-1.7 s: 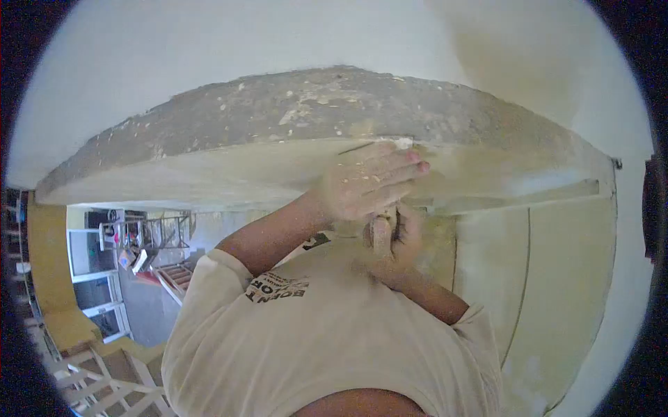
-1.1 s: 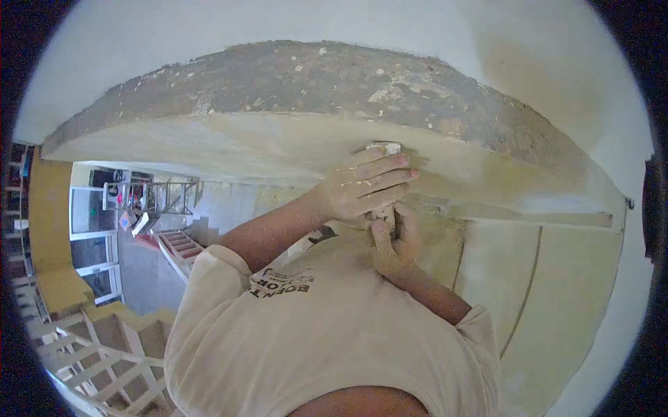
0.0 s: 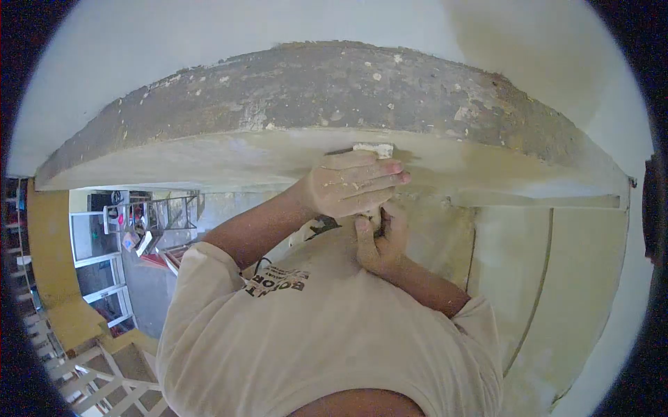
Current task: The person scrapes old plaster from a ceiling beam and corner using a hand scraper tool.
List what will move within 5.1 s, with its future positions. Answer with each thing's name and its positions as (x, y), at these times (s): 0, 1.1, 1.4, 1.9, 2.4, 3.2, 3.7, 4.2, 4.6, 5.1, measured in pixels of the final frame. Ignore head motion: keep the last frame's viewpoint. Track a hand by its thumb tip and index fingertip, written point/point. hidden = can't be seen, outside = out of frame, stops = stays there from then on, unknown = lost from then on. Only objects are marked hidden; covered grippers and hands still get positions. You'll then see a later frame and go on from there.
plaster-caked hand scraper: (371, 203) (371, 196) (413, 192) (441, 197) (516, 203) (532, 200) (578, 202) (583, 207) (581, 204) (567, 204)
left hand: (373, 192)/(392, 184) (369, 186)/(386, 178) (389, 213)/(397, 206) (423, 194)/(429, 183) (517, 199)/(536, 190) (541, 197)/(552, 189) (582, 203)/(591, 194) (586, 204)/(593, 199) (584, 203)/(591, 197) (568, 203)/(575, 197)
right hand: (356, 220)/(374, 198) (356, 214)/(376, 194) (396, 218)/(412, 204) (434, 219)/(439, 206) (511, 211)/(516, 192) (523, 207)/(526, 194) (576, 208)/(576, 195) (581, 212)/(582, 202) (577, 208)/(577, 199) (567, 208)/(565, 199)

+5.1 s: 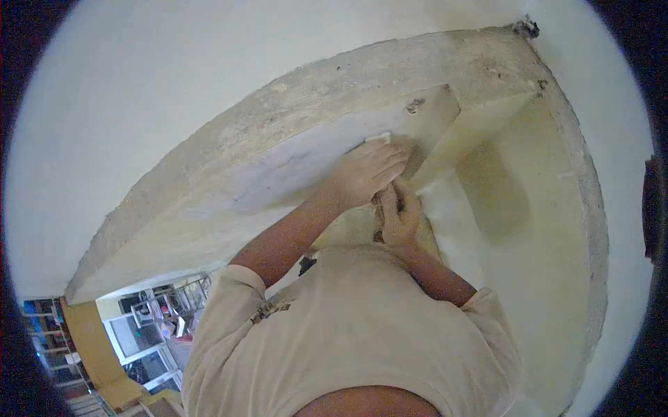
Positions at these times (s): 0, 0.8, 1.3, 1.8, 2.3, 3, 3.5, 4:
plaster-caked hand scraper: (388, 183) (403, 165) (407, 170) (416, 163) (418, 149) (424, 149) (417, 167) (426, 139)
left hand: (388, 182)/(401, 163) (299, 223)/(296, 211) (308, 229)/(306, 222) (324, 231)/(323, 224) (322, 233)/(321, 227) (322, 228)/(322, 222) (322, 247)/(321, 242) (312, 239)/(312, 233)
right hand: (387, 191)/(388, 176) (400, 182)/(409, 165) (406, 181)/(415, 167) (412, 180)/(425, 162) (413, 172)/(425, 153) (422, 168)/(432, 153) (417, 184)/(430, 162) (416, 160)/(426, 137)

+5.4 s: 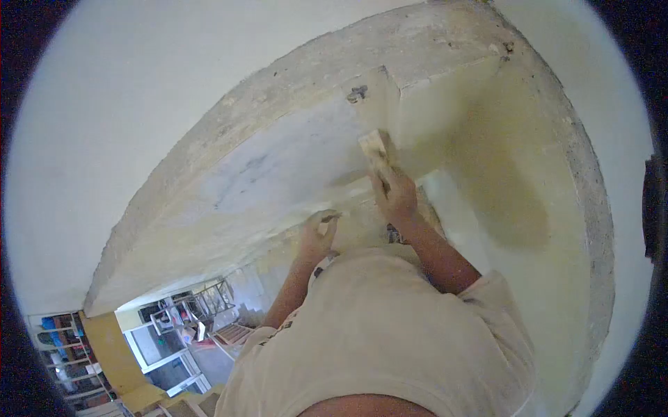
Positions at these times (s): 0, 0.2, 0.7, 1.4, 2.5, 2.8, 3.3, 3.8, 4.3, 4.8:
plaster-caked hand scraper: (379, 162) (396, 167) (427, 138) (452, 124) (452, 128) (454, 127) (458, 126) (463, 117) (469, 113) (468, 108)
left hand: (335, 219)/(335, 214) (348, 215)/(350, 208) (418, 110)/(436, 107) (444, 95)/(463, 104) (445, 103)/(459, 113) (448, 100)/(464, 109) (448, 102)/(465, 108) (455, 93)/(471, 102) (462, 86)/(479, 95) (460, 81)/(476, 90)
right hand: (377, 174)/(377, 153) (396, 189)/(399, 162) (431, 158)/(434, 129) (457, 148)/(457, 122) (452, 150)/(454, 126) (454, 149)/(458, 123) (457, 146)/(459, 120) (462, 143)/(465, 118) (468, 140)/(470, 117) (468, 133)/(470, 107)

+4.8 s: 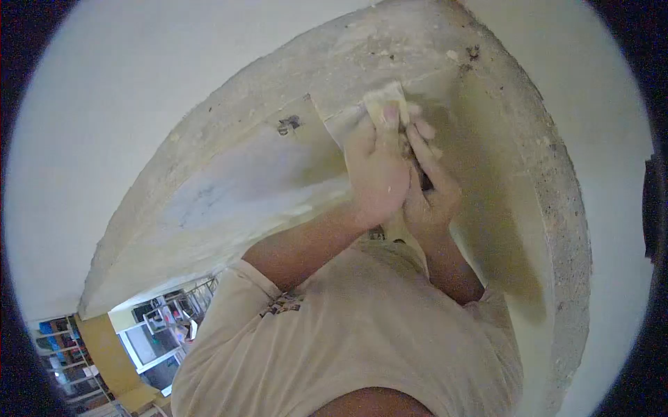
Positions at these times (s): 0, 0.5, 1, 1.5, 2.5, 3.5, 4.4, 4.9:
plaster-caked hand scraper: (402, 136) (387, 166) (388, 161) (388, 156) (375, 166) (384, 161) (380, 172) (382, 171)
left hand: (387, 106)/(414, 113) (375, 141)/(398, 146) (374, 138)/(397, 143) (373, 129)/(399, 135) (365, 143)/(387, 147) (372, 136)/(396, 144) (373, 151)/(389, 158) (372, 147)/(392, 157)
right hand: (404, 163)/(407, 132) (391, 182)/(397, 153) (390, 184)/(396, 154) (390, 178)/(394, 150) (381, 185)/(388, 153) (384, 186)/(393, 156) stops

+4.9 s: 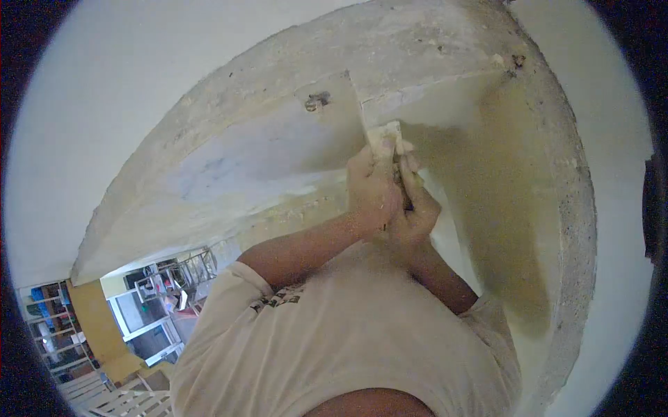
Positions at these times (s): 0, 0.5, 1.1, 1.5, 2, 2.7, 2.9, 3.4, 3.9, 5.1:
plaster-caked hand scraper: (396, 164) (389, 168) (397, 166) (396, 167) (393, 170) (400, 159) (401, 161) (406, 160) (411, 149) (416, 147)
left hand: (389, 138)/(407, 150) (383, 145)/(400, 155) (390, 143)/(408, 154) (391, 143)/(407, 153) (389, 145)/(401, 155) (393, 135)/(411, 147) (396, 137)/(413, 148) (398, 135)/(419, 148) (403, 124)/(425, 137) (409, 119)/(428, 135)
right hand: (396, 182)/(405, 152) (392, 187)/(398, 160) (395, 182)/(404, 157) (395, 187)/(404, 160) (391, 188)/(403, 161) (397, 183)/(408, 155) (401, 184)/(410, 159) (403, 179)/(411, 155) (405, 180)/(417, 151) (415, 164)/(423, 137)

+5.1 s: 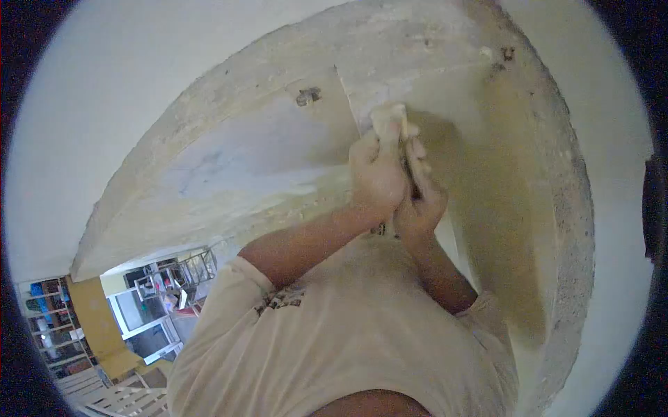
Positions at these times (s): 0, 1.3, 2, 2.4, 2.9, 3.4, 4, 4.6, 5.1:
plaster-caked hand scraper: (402, 149) (405, 157) (417, 157) (411, 161) (401, 167) (401, 171) (380, 192) (401, 179) (393, 169)
left hand: (393, 119)/(414, 136) (401, 130)/(415, 142) (410, 129)/(424, 141) (407, 134)/(420, 147) (394, 146)/(406, 155) (400, 154)/(411, 162) (382, 175)/(384, 175) (397, 159)/(412, 162) (386, 149)/(397, 161)
right hand: (401, 166)/(410, 139) (405, 172)/(413, 147) (412, 175)/(423, 150) (409, 174)/(420, 149) (400, 183)/(407, 159) (400, 182)/(412, 161) (375, 204)/(376, 200) (405, 159)/(394, 159) (395, 155)/(386, 161)

